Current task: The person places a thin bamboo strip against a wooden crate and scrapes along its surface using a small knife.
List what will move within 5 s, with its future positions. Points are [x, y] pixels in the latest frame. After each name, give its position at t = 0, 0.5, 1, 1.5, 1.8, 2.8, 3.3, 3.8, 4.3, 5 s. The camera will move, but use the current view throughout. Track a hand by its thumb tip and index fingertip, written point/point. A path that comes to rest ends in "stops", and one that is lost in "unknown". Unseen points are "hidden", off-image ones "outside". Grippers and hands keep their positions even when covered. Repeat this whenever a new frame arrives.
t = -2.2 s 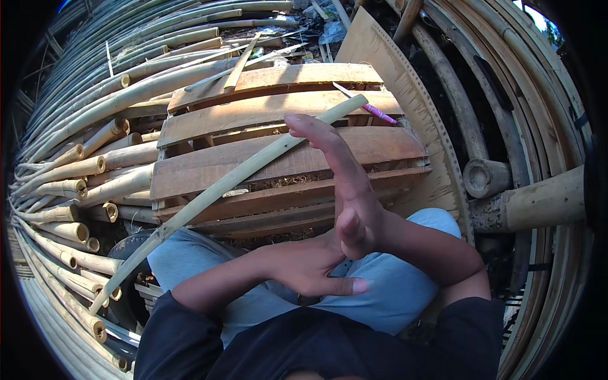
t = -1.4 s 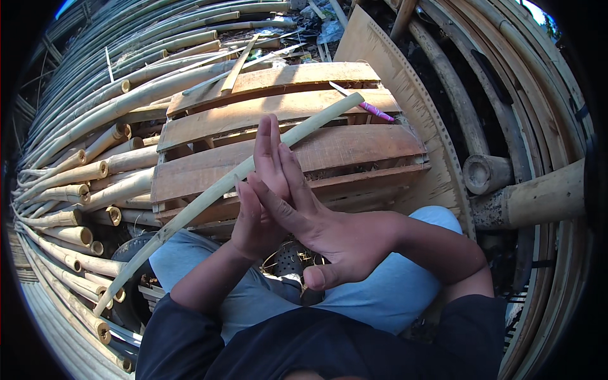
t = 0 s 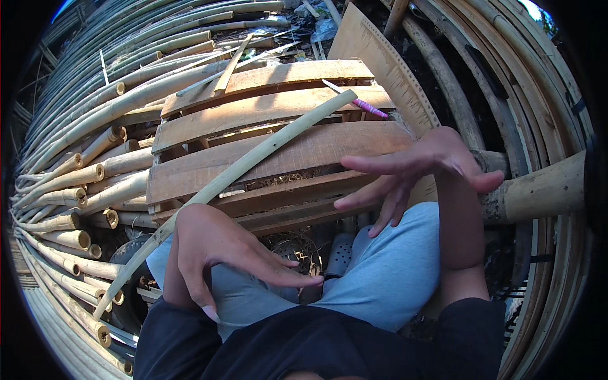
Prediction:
long thin bamboo strip: [218, 186] [225, 179] [221, 172] [224, 168] [218, 175] [223, 173] [221, 191] [226, 173] [218, 173] [216, 176]
small knife with pink handle: [357, 102] [358, 100] [382, 79] [319, 105] [331, 96] [300, 126] [325, 122] [330, 115] [331, 108] [311, 118]
left hand: [214, 315]/[316, 283] [267, 165]/[255, 138] [254, 158]/[251, 150] [258, 147]/[256, 142] [250, 161]/[248, 149] [269, 152]/[265, 142] [252, 175]/[251, 148] [260, 160]/[263, 144] [252, 156]/[251, 145] [252, 153]/[247, 144]
right hand: [511, 162]/[353, 166] [362, 99]/[378, 98] [391, 94]/[395, 90] [327, 106]/[331, 97] [331, 99]/[335, 98] [304, 134]/[313, 135] [328, 129]/[337, 130] [331, 118]/[342, 115] [334, 111]/[335, 110] [318, 126]/[325, 126]

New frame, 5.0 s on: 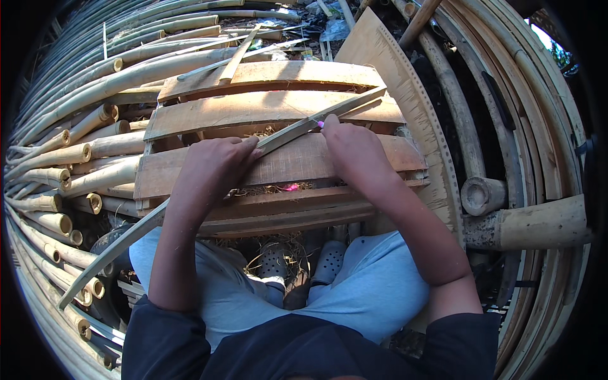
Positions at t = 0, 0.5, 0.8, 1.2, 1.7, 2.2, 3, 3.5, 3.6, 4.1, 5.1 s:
long thin bamboo strip: [215, 175] [218, 175] [218, 175] [222, 174] [224, 172] [226, 171] [230, 175] [229, 175] [232, 174] [228, 172] [224, 177]
small knife with pink handle: [320, 123] [304, 134] [310, 131] [350, 109] [329, 122] [344, 110] [337, 120] [341, 119] [370, 105] [377, 107] [336, 133]
left hand: [256, 154]/[252, 143] [260, 158]/[254, 149] [260, 158]/[253, 150] [260, 157]/[253, 150] [259, 159]/[247, 158] [264, 155]/[254, 153] [265, 158]/[257, 152] [262, 160]/[252, 159] [265, 158]/[255, 156] [263, 159]/[253, 157] [257, 162]/[247, 160]
right hand: [329, 133]/[336, 134] [319, 143]/[323, 141] [332, 136]/[335, 133] [357, 125]/[360, 123] [345, 134]/[345, 132] [357, 123]/[358, 120] [341, 115]/[355, 134] [352, 109]/[358, 126] [367, 104]/[371, 122] [384, 99]/[388, 114] [358, 116]/[364, 134]

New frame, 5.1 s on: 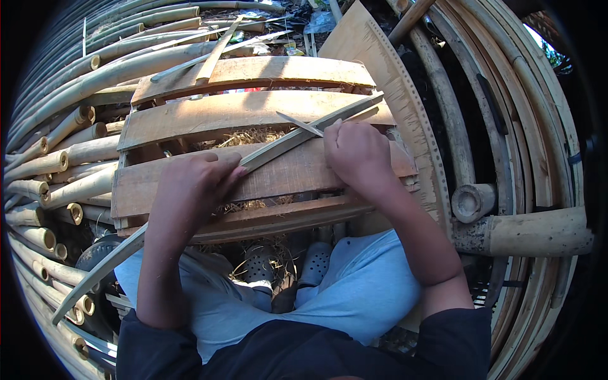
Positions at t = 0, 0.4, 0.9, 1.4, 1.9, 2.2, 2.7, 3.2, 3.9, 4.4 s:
small knife with pink handle: [322, 135] [340, 117] [319, 128] [357, 110] [373, 100] [373, 100] [361, 105] [328, 125] [392, 103] [310, 132]
left hand: [239, 172]/[228, 170] [241, 168]/[229, 164] [240, 168]/[230, 164] [241, 168]/[233, 161] [243, 169]/[232, 164] [242, 168]/[232, 164] [241, 170]/[230, 166] [237, 172]/[227, 167] [241, 164]/[235, 154] [244, 165]/[233, 159]
right hand: [346, 117]/[352, 135] [343, 114]/[348, 133] [340, 114]/[346, 129] [367, 103]/[373, 119] [374, 99]/[378, 112] [377, 97]/[379, 110] [368, 103]/[373, 117] [347, 108]/[354, 121] [392, 106]/[399, 118] [313, 136]/[327, 144]

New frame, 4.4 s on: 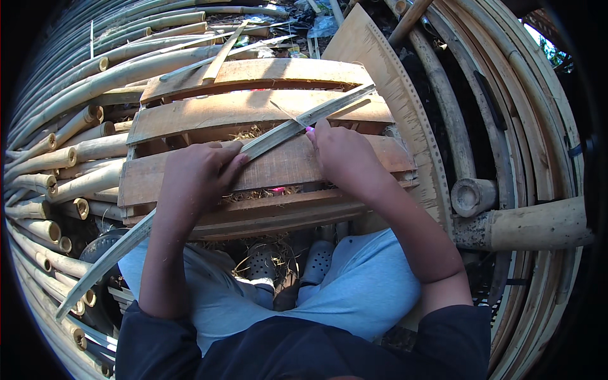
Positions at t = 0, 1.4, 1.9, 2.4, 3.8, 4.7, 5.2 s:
long thin bamboo strip: [205, 177] [210, 176] [231, 168] [247, 179] [271, 170] stops
small knife with pink handle: [308, 128] [320, 124] [330, 126] [375, 180] [384, 170] [410, 167] [420, 166]
left hand: [245, 158]/[235, 153] [250, 164]/[233, 162] [271, 150]/[266, 139] [278, 190]/[286, 177] [295, 175]/[293, 164] stops
right hand: [311, 132]/[325, 140] [326, 125]/[337, 135] [336, 130]/[344, 139] [379, 183]/[385, 197] [375, 175]/[385, 189] [396, 170]/[400, 185] [419, 173]/[422, 183]

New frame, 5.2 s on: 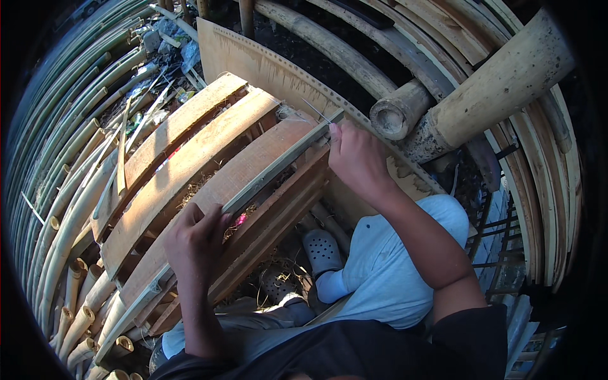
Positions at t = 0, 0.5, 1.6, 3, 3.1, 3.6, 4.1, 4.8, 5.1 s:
small knife with pink handle: [331, 123] [335, 120] [342, 119] [286, 160] [282, 167] [282, 167] [309, 138] [283, 171] [287, 165]
right hand: [333, 130]/[344, 135] [334, 129]/[341, 132] [325, 137]/[331, 140] [285, 166]/[304, 167] [284, 172]/[303, 173] [282, 176]/[301, 176] [299, 153]/[317, 156] [282, 175]/[303, 177] [284, 172]/[304, 174]

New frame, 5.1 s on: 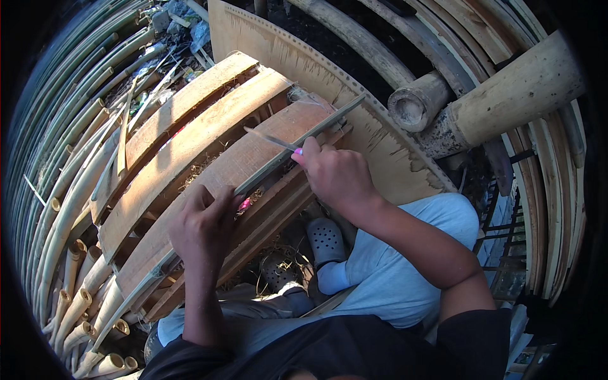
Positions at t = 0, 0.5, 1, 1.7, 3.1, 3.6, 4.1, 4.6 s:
small knife with pink handle: [296, 150] [300, 145] [291, 156] [310, 152] [301, 152] [337, 108] [327, 115] [300, 151]
right hand: [293, 157]/[314, 160] [299, 148]/[317, 153] [295, 153]/[314, 158] [312, 142]/[323, 160] [316, 133]/[327, 154] [336, 110]/[344, 131] [337, 113]/[344, 136] [315, 132]/[327, 152]

